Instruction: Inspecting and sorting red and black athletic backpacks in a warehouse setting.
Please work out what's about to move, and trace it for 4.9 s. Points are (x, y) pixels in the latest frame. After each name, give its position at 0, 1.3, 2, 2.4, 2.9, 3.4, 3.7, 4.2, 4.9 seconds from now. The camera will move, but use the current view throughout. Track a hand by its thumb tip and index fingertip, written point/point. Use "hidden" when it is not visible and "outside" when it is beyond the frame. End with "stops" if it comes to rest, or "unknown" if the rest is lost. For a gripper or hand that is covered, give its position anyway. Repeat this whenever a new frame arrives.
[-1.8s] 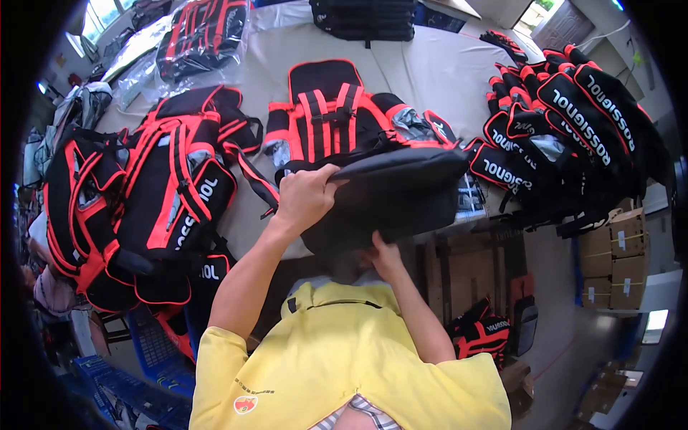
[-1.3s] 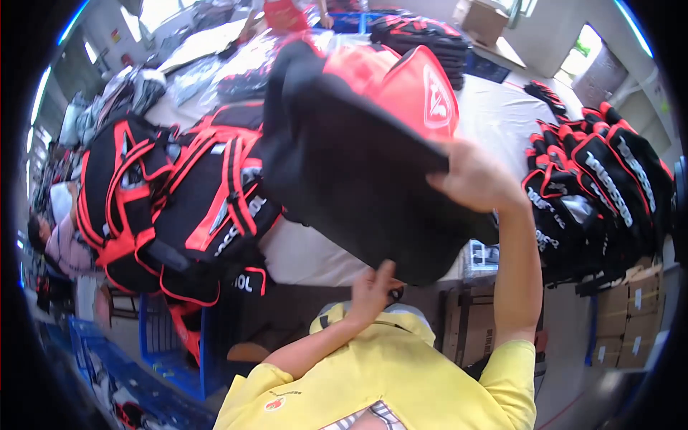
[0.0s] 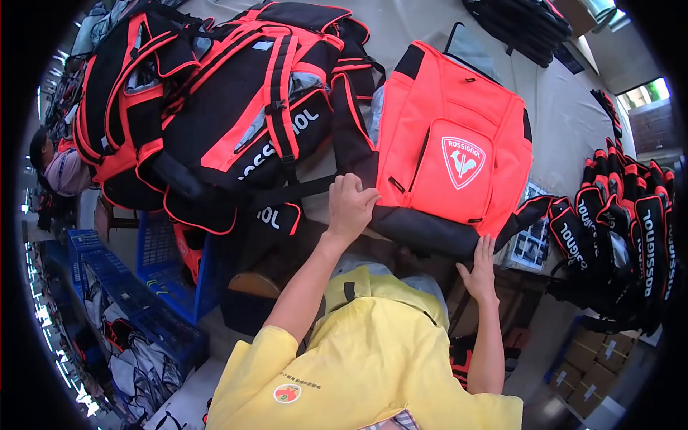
red and black backpack: (449, 145) (447, 154) (455, 157) (450, 153) (454, 150) (452, 147) (449, 153) (452, 150) (464, 141)
left hand: (378, 197)/(374, 195) (339, 186)/(329, 190) (399, 267)/(426, 262) (413, 267)/(426, 255) (417, 233)/(428, 222) (461, 239)/(465, 225) (460, 250)/(467, 232) (464, 237)/(465, 224) (448, 258)/(447, 249)
right hand: (460, 266)/(482, 237) (458, 262)/(480, 237) (460, 266)/(473, 239) (465, 268)/(476, 239) (468, 271)/(476, 244) (462, 179)/(458, 167) (459, 169)/(456, 162) (454, 170)/(456, 166) (459, 236)/(477, 216)

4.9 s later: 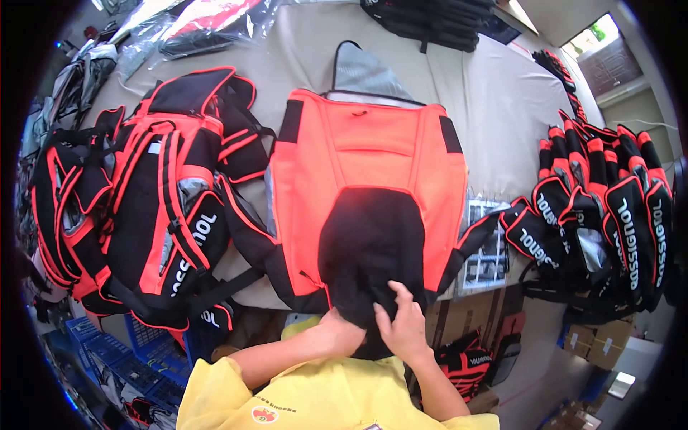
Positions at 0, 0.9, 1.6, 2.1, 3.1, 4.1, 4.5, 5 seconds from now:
left hand: (373, 327)/(372, 316) (367, 195)/(360, 190) (345, 166)/(344, 143) (327, 168)/(331, 146) (393, 131)/(383, 121) (352, 173)/(336, 145) (357, 116)/(356, 105) (353, 106)/(348, 105)
right hand: (378, 307)/(392, 284) (371, 226)/(370, 225) (406, 161)/(417, 145) (375, 117)/(377, 116) (380, 116)/(389, 115) (384, 207)/(397, 209) (386, 210)/(397, 214) (376, 195)/(384, 195)

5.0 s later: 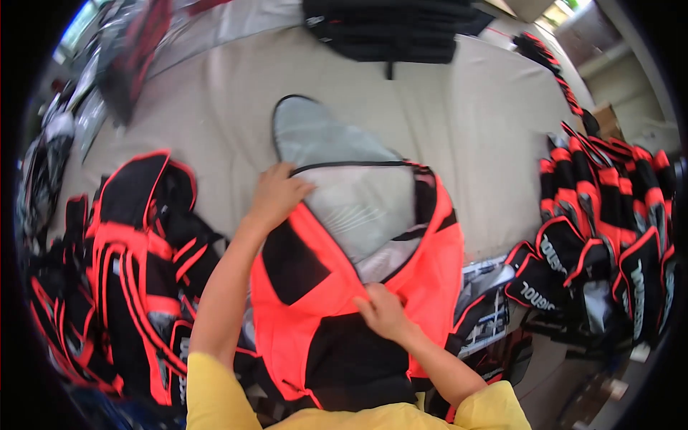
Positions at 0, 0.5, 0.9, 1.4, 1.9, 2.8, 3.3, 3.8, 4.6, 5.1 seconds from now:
red and black backpack: (357, 290) (375, 281) (376, 284) (389, 288) (361, 285) (358, 288) stops
small black thread snips: hidden hidden hidden hidden hidden (440, 246) (439, 250) (451, 259) (445, 251) (445, 247)
left hand: (313, 190)/(308, 185) (415, 228)/(403, 224) (407, 256)/(407, 248) (401, 242)/(400, 225) (422, 250)/(416, 233) (422, 243)/(423, 235) stops
right hand: (354, 302)/(363, 298) (325, 318)/(339, 312) (460, 279)/(465, 275) (503, 309)/(507, 307) (511, 318)/(514, 320) (436, 249)/(444, 239) (429, 254)/(437, 243) (441, 260)/(451, 248) (431, 245)/(442, 236) (431, 242)/(440, 234)

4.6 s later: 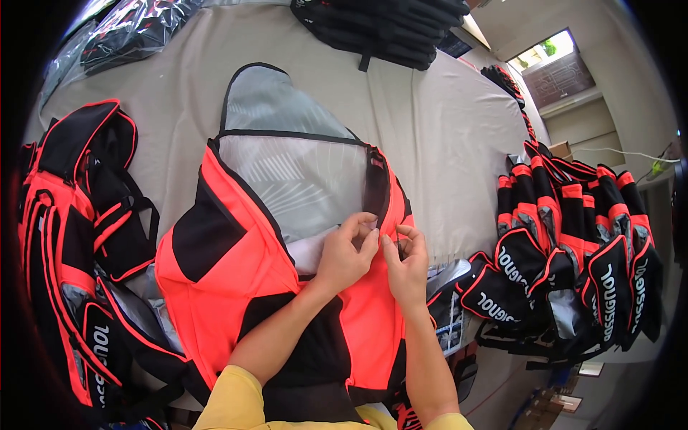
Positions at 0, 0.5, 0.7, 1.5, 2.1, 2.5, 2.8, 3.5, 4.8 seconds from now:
red and black backpack: (299, 288) (296, 288) (297, 288) (301, 286) (299, 284) (300, 286) (299, 284) (278, 290) (278, 288)
small black thread snips: (401, 246) (399, 243) (400, 239) (396, 240) (404, 242) (390, 232) hidden hidden hidden
left hand: (374, 234)/(374, 227) (376, 236)/(374, 226) (382, 240)/(378, 233) (374, 231)/(383, 229) (375, 234)/(383, 229) (376, 237)/(387, 230) (374, 235)/(381, 227) (357, 252)/(349, 255) (265, 213)/(249, 179)
right hand: (385, 238)/(397, 230) (384, 235)/(393, 229) (386, 238)/(392, 229) (394, 245)/(403, 233) (398, 246)/(408, 236) (387, 232)/(391, 223) (470, 295)/(468, 301) (493, 324)/(484, 292) (339, 124)/(346, 136)

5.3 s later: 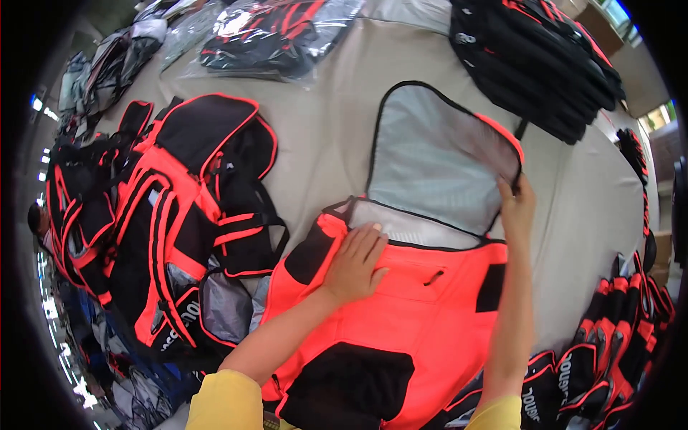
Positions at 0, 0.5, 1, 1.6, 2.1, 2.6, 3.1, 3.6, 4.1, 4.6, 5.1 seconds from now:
red and black backpack: (376, 317) (373, 321) (367, 316) (367, 316) (359, 326) (364, 313) (371, 316) (376, 318) (367, 324) (370, 324) (372, 327)
small black thread snips: hidden hidden hidden hidden hidden hidden hidden (507, 246) (503, 299) (505, 289) (494, 286)
left hand: (384, 269)/(383, 237) (371, 269)/(372, 238) (365, 253)/(369, 227) (462, 276)/(475, 251) (456, 282)/(470, 263) (457, 259)/(465, 245) (460, 246)/(461, 240) (466, 247)/(475, 240) (468, 255)/(471, 240) (465, 262)/(477, 250) (470, 268)/(482, 255)
right hand: (490, 184)/(496, 173) (379, 325)/(404, 292) (380, 313)/(404, 283) (378, 326)/(405, 299) (375, 330)/(403, 308) (511, 385)/(514, 383) (508, 404)/(505, 406) (498, 244)/(504, 241) (481, 294)/(484, 296) (495, 288)/(509, 279) (489, 286)/(497, 285)

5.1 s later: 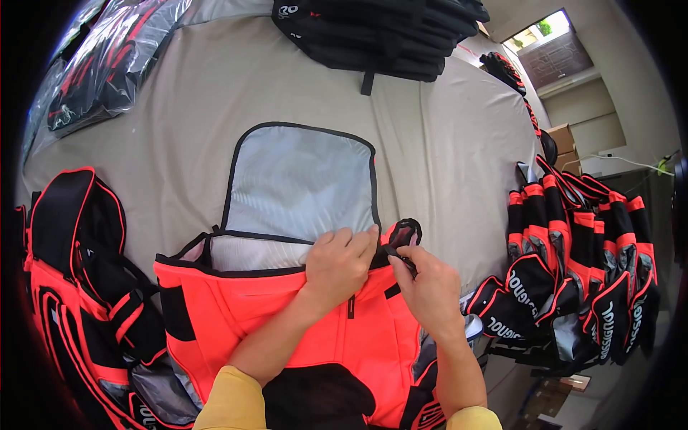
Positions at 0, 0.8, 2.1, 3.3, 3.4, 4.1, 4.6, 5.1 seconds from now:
red and black backpack: (301, 344) (298, 340) (324, 359) (301, 362) (298, 350) (299, 339) (298, 336) (267, 365)
small black thread snips: (400, 257) (394, 240) hidden hidden hidden hidden hidden hidden
left hand: (365, 248)/(373, 230) (350, 230)/(349, 232) (333, 275)/(328, 254) outside outside outside/(337, 423) outside/(345, 422) outside
right hand: (395, 260)/(403, 254) (379, 239)/(391, 227) (496, 390)/(497, 382) (331, 389)/(325, 378) (322, 371)/(324, 364) outside (330, 402)/(327, 393) (318, 334)/(310, 324)

